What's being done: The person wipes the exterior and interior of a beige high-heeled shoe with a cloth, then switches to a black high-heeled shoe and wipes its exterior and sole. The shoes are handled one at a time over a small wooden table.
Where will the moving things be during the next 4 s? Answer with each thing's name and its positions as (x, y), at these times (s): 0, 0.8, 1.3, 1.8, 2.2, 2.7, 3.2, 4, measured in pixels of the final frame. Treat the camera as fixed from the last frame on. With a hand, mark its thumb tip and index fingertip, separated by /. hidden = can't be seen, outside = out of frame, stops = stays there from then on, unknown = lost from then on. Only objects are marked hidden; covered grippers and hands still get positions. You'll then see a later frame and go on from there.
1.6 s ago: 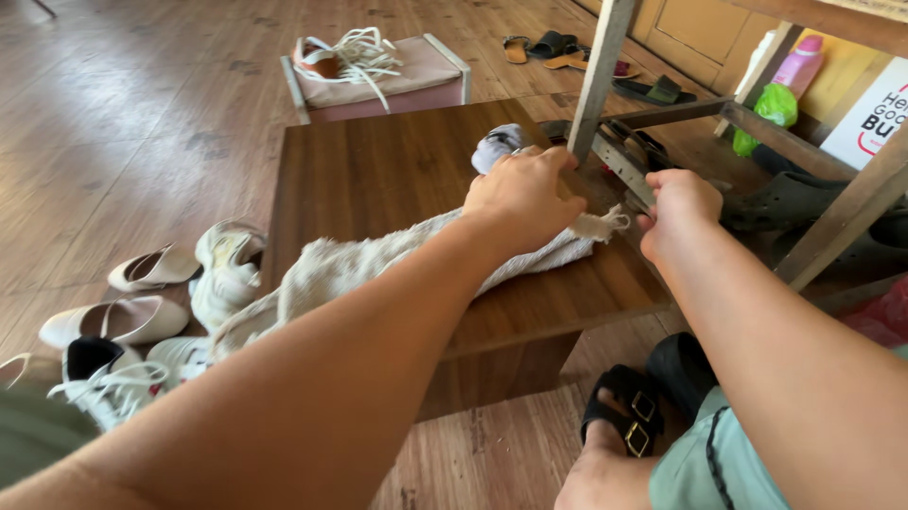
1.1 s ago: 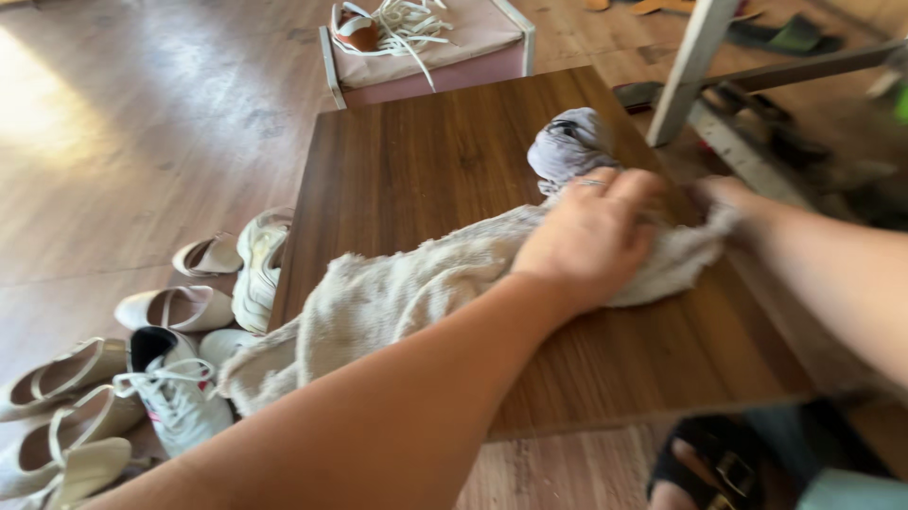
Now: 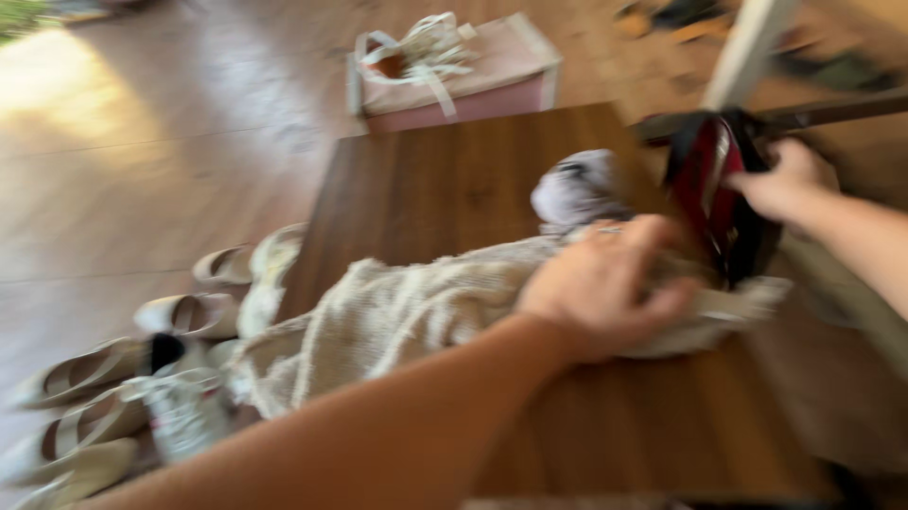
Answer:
black high-heeled shoe with gold buckle: (702, 181) (530, 199) (498, 137) (487, 153) (464, 158) (545, 218) (539, 233) (539, 233)
black high-heeled shoe with gold buckle: (748, 220) (599, 234) (625, 156) (605, 176) (627, 193) stops
frayed white towel: (454, 305) (588, 253) (588, 253) (588, 253) (676, 253) (757, 181) (611, 123) (831, 241)
left hand: (685, 291)/(666, 247) (492, 229)/(499, 238) (475, 172)/(485, 193) (460, 179)/(465, 196) (442, 187)/(448, 203) (558, 241)/(514, 183) (651, 88)/(614, 92) (559, 140)/(545, 153)
right hand: (720, 171)/(765, 138) (616, 189)/(599, 210) (648, 168)/(626, 178) (605, 164)/(603, 145) (553, 238)/(556, 223) (814, 151)/(769, 126) (641, 208)/(661, 166) (818, 143)/(786, 163)

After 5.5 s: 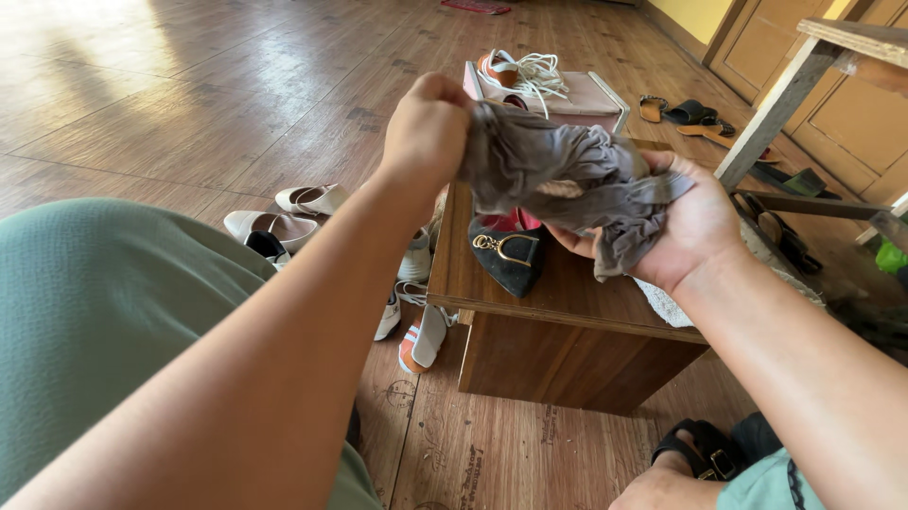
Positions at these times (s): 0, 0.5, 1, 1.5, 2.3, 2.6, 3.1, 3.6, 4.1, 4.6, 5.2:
black high-heeled shoe with gold buckle: (506, 238) (506, 238) (506, 238) (506, 238) (455, 182) (548, 179) (552, 130) (531, 236) (577, 195) (570, 227) (550, 208)
gray cleaning rag: (567, 177) (527, 172) (588, 191) (639, 259) (642, 271) (676, 218) (578, 213) (581, 225) (604, 227) (616, 220) (592, 217)
left hand: (463, 114)/(473, 109) (509, 91)/(538, 89) (588, 115)/(585, 133) (479, 213)/(467, 179) (567, 205)/(518, 189) (469, 43)/(550, 90) (434, 70)/(550, 120) (460, 73)/(550, 130) (484, 66)/(588, 93) (527, 53)/(596, 92) (548, 61)/(567, 69)
right hand: (647, 158)/(592, 148) (607, 152)/(617, 150) (758, 63)/(701, 67) (689, 202)/(665, 184) (648, 214)/(634, 202) (680, 153)/(680, 126) (595, 186)/(560, 158) (576, 167)/(563, 125) (649, 72)/(613, 96) (608, 111)/(604, 96) (617, 142)/(610, 148)

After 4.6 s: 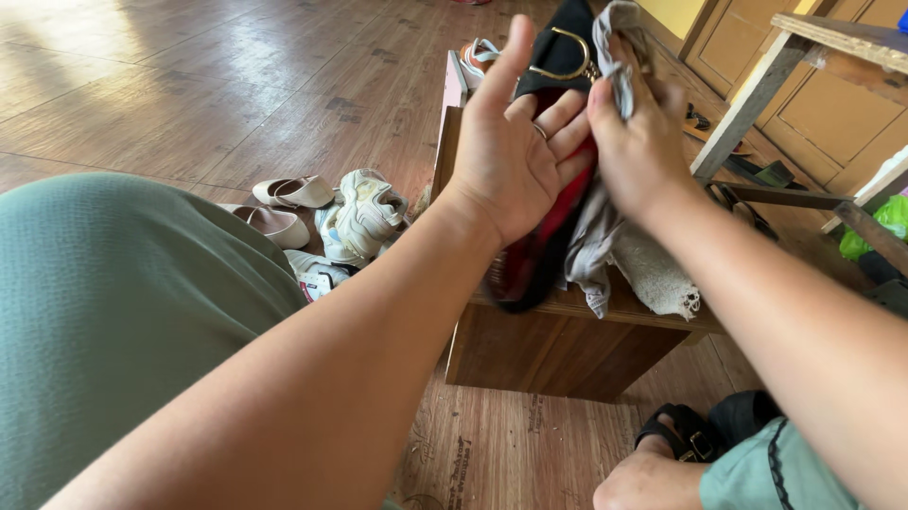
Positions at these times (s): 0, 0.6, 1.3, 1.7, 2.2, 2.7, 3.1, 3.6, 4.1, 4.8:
black high-heeled shoe with gold buckle: (556, 191) (535, 174) (554, 31) (425, 121) (446, 132) (452, 142) (448, 145) (435, 153) (442, 182) (570, 84)
gray cleaning rag: (599, 198) (575, 195) (574, 189) (551, 204) (609, 167) (630, 152) (586, 192) (559, 204) (573, 207) (549, 222)
left hand: (511, 25)/(579, 70) (532, 34)/(551, 45) outside/(555, 33) outside/(516, 74) outside/(579, 86) (572, 20)/(588, 103) (564, 43)/(578, 64) (525, 29)/(533, 87) (491, 42)/(573, 113) (422, 31)/(577, 95)
right hand: (591, 89)/(587, 75) (600, 118)/(593, 127) (610, 95)/(564, 88) (599, 110)/(538, 109) (642, 27)/(618, 48) (741, 44)/(661, 43) (623, 136)/(570, 62) (605, 145)/(553, 85) (618, 155)/(576, 77) (586, 182)/(535, 88)

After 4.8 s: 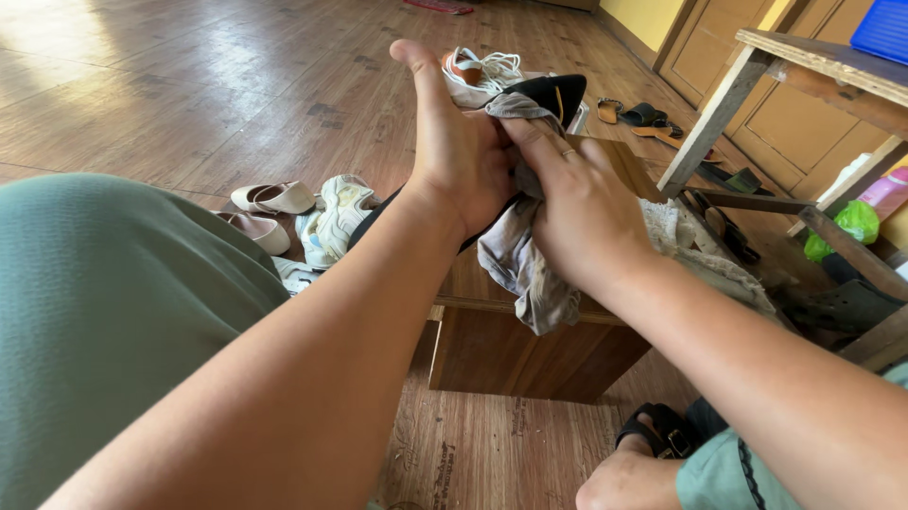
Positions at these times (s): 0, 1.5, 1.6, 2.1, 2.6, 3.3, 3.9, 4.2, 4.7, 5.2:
black high-heeled shoe with gold buckle: (542, 102) (510, 226) (503, 251) (489, 284) (490, 290) (499, 290) (491, 291) (491, 297) (491, 293) (497, 287)
gray cleaning rag: (525, 234) (553, 253) (574, 249) (526, 256) (530, 257) (537, 281) (524, 321) (537, 317) (529, 308) (544, 305)
left hand: (398, 52)/(550, 111) (391, 128)/(485, 185) (391, 154)/(485, 206) (400, 173)/(493, 211) (411, 163)/(480, 236) (413, 163)/(483, 235) (415, 165)/(488, 229) (426, 166)/(496, 224) (418, 170)/(504, 225) (406, 167)/(479, 231)
right hand: (560, 194)/(508, 106) (590, 217)/(574, 150) (591, 214)/(597, 149) (511, 234)/(510, 187) (528, 245)/(536, 203) (557, 248)/(537, 202) (546, 276)/(515, 227) (557, 257)/(523, 209) (553, 264)/(507, 204) (579, 263)/(548, 207)

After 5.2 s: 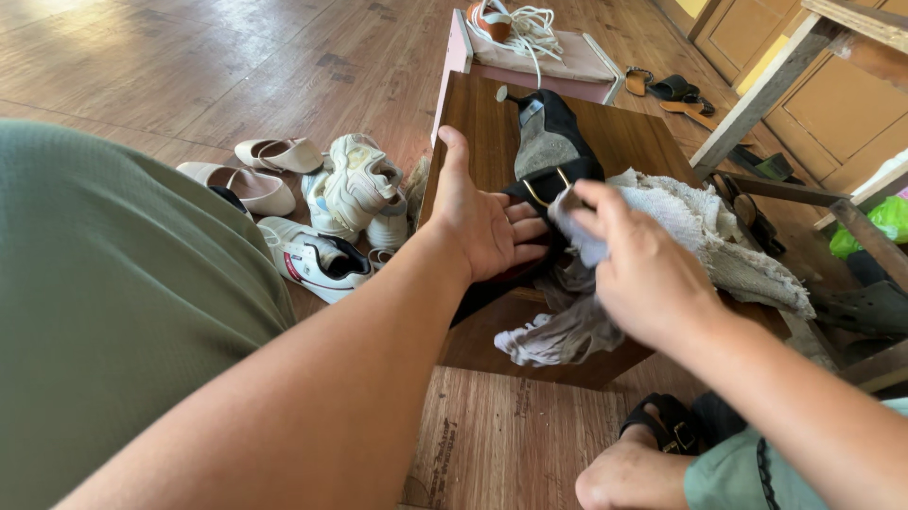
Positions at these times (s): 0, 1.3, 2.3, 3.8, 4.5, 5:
black high-heeled shoe with gold buckle: (522, 266) (533, 258) (535, 257) (499, 237) (504, 234) (495, 243)
gray cleaning rag: (575, 290) (584, 313) (569, 291) (603, 277) (680, 211) (628, 255)
left hand: (435, 127)/(506, 203) (444, 128)/(511, 204) (460, 125)/(520, 208) (620, 231)/(598, 215) (552, 173)/(563, 190) (530, 171)/(556, 194)
right hand: (618, 248)/(590, 182) (619, 254)/(596, 201) (592, 227)/(619, 158) (643, 194)/(607, 150) (731, 138)/(722, 96) (635, 204)/(594, 154)

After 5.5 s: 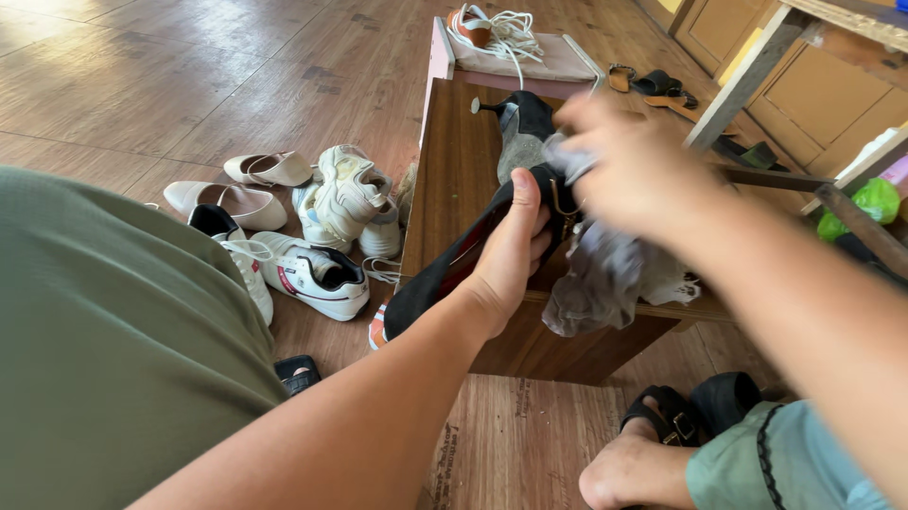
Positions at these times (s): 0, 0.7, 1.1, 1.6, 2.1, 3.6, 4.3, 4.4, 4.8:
black high-heeled shoe with gold buckle: (471, 248) (478, 241) (454, 265) (458, 259) (492, 291) (508, 252) (519, 215) (516, 209) (495, 201)
gray cleaning rag: (599, 248) (636, 222) (570, 275) (575, 275) (573, 278) (560, 307) (558, 305) (556, 314) (558, 292)
left hand: (514, 174)/(541, 198) (510, 174)/(539, 193) (505, 177)/(543, 197) (513, 176)/(556, 196) (554, 196)/(523, 204) (498, 257)/(427, 230) (518, 224)/(458, 154) (519, 226)/(460, 145) (543, 227)/(456, 148)
right hand: (603, 173)/(584, 113) (646, 144)/(637, 76) (539, 199)/(481, 167) (537, 199)/(496, 172) (553, 222)/(522, 177) (588, 230)/(590, 191) (577, 254)/(563, 183) (584, 253)/(564, 186) (557, 253)/(546, 186)

